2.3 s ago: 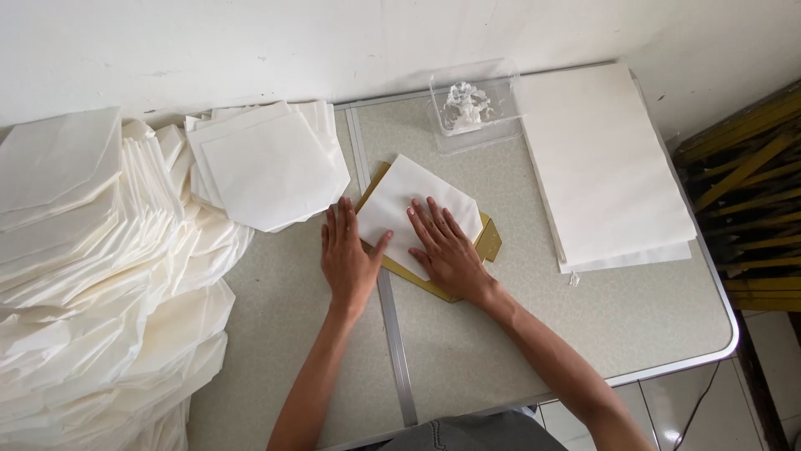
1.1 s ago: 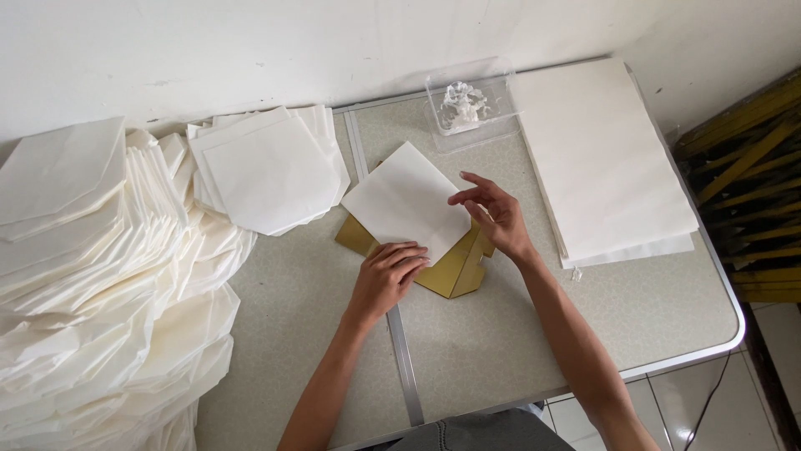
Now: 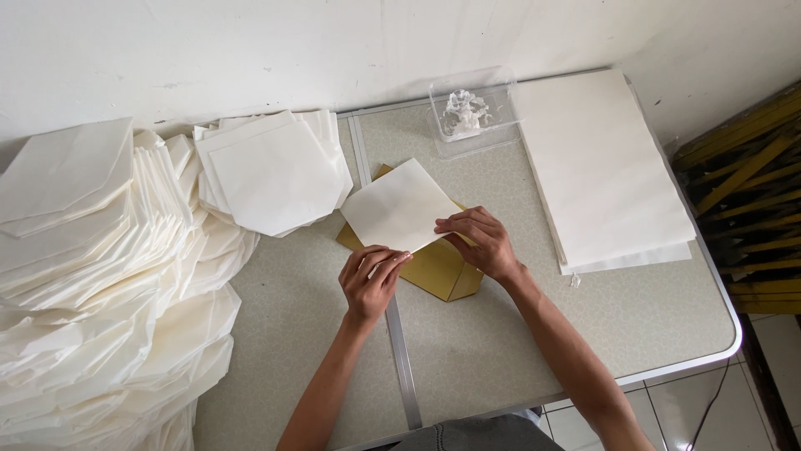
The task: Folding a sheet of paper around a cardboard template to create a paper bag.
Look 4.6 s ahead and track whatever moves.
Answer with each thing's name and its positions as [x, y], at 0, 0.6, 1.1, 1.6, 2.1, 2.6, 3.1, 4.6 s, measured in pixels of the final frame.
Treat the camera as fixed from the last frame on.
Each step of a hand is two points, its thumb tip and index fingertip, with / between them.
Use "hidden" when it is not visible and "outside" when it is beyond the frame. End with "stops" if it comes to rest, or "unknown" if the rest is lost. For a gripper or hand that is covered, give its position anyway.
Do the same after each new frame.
folded white paper bag: [403, 209] [420, 197] [279, 160] [256, 172] [265, 164] stops
yellow-brown cardboard template: [417, 237] [412, 234] [423, 231] [423, 226] [419, 226] [416, 226] [427, 224] [436, 225]
white paper sheet: [603, 165] [603, 165] [603, 165] [603, 165] [603, 165] [603, 165] [600, 197] [435, 267]
left hand: [407, 255]/[408, 255] [416, 260]/[418, 251] [413, 261]/[412, 268] [419, 266]/[412, 250] [454, 302]/[441, 251] [451, 301]/[444, 249] [457, 286]/[462, 273] [411, 286]/[398, 247]
right hand: [440, 234]/[438, 228] [451, 225]/[436, 221] [305, 204]/[283, 192] [253, 238]/[234, 199] [323, 228]/[309, 187] [522, 199]/[558, 163] [564, 208]/[579, 165] [475, 229]/[497, 175]

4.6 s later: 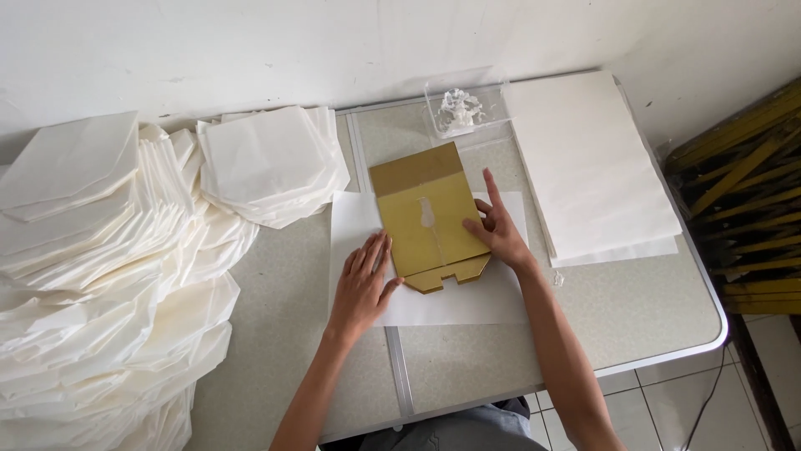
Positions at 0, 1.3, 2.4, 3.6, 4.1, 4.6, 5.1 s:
left hand: [404, 278]/[392, 240] [396, 247]/[392, 221] [390, 244]/[384, 220] [384, 244]/[383, 221] [382, 244]/[383, 219] [384, 246]/[382, 219] [391, 258]/[387, 222]
right hand: [467, 224]/[487, 171] [476, 228]/[490, 185] [457, 233]/[485, 187] [480, 219]/[501, 187] [497, 225]/[519, 173] [436, 228]/[447, 185] [434, 240]/[434, 202]

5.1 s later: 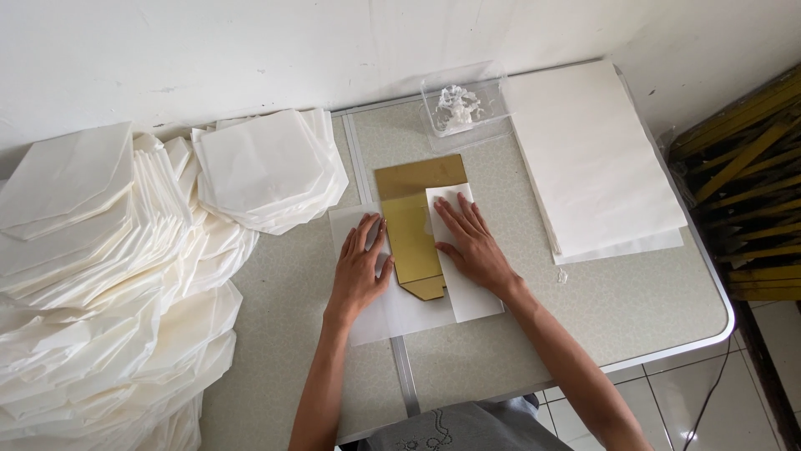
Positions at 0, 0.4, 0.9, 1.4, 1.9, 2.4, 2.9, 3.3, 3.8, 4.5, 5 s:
left hand: [391, 261]/[386, 225] [409, 271]/[389, 224] [411, 271]/[388, 223] [400, 237]/[389, 210] [436, 198]/[446, 185] [442, 218]/[456, 193] [443, 219]/[456, 188] [445, 217]/[455, 187] [456, 214]/[457, 187] [500, 301]/[473, 257] [541, 371]/[507, 304]
right hand: [434, 242]/[433, 203] [437, 245]/[433, 205] [431, 256]/[427, 210] [424, 251]/[422, 206] [422, 256]/[441, 199] [466, 212]/[503, 160] [462, 218]/[483, 156] [475, 270]/[489, 195] [492, 310]/[493, 228] [461, 214]/[453, 177] [464, 214]/[448, 172]

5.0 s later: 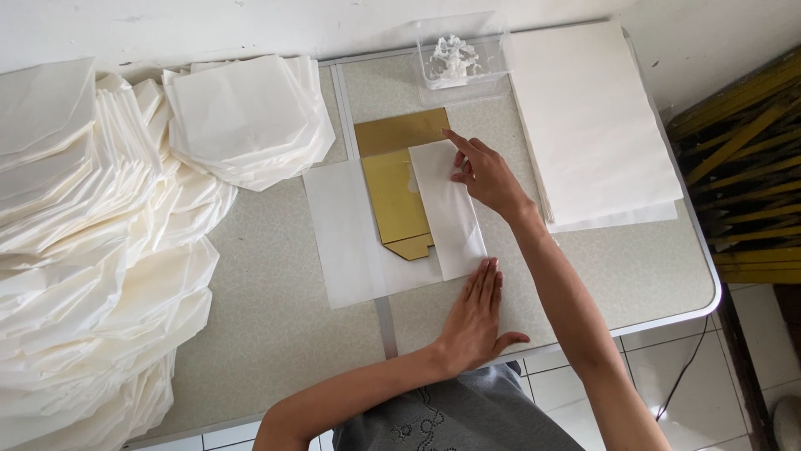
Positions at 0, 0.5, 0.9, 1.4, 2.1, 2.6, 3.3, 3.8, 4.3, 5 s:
left hand: [530, 338]/[499, 271] [444, 219]/[438, 185] [434, 218]/[423, 177] [432, 217]/[423, 176] [430, 213]/[422, 176] [432, 215]/[415, 175] [434, 218]/[415, 178] [434, 219]/[415, 180] [434, 218]/[408, 189] [435, 220]/[410, 188]
right hand: [459, 178]/[445, 131] [455, 181]/[449, 146] [449, 167]/[441, 141] [460, 90]/[452, 68] [454, 84]/[446, 49] [427, 162]/[416, 153] [433, 164]/[413, 147] [439, 165]/[416, 159] [441, 163]/[419, 161] [442, 164]/[416, 139]

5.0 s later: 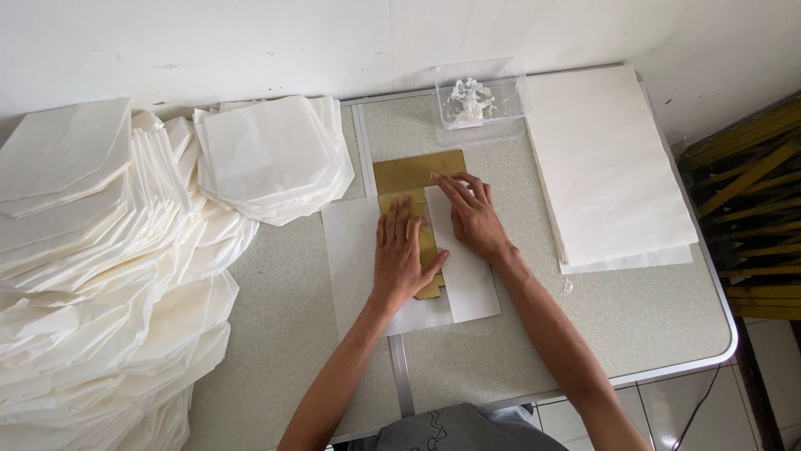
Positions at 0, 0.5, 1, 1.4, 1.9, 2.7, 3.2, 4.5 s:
right hand: [456, 202]/[432, 179] [459, 204]/[433, 220] [454, 208]/[429, 201] [461, 208]/[434, 217] [459, 202]/[432, 193] [465, 203]/[438, 184] [461, 212]/[433, 227] [466, 213]/[433, 225]

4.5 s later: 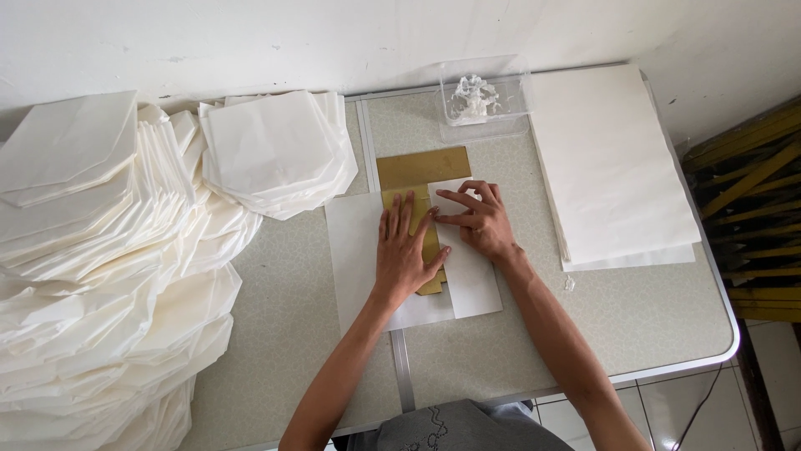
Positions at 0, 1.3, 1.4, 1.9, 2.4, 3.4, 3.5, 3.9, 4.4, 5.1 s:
left hand: [449, 252]/[435, 211] [459, 261]/[436, 209] [460, 261]/[436, 209] [463, 269]/[436, 209] [464, 270]/[436, 209] [463, 271]/[436, 209] [463, 273]/[436, 209] [466, 269]/[437, 209] [442, 242]/[436, 212] [446, 249]/[438, 214]
right hand: [469, 209]/[436, 221] [467, 221]/[439, 225] [468, 223]/[438, 228] [469, 224]/[442, 229] [470, 222]/[439, 229] [473, 227]/[445, 230] [476, 223]/[442, 233] [473, 230]/[439, 242] [487, 231]/[456, 246] [485, 212]/[503, 176]

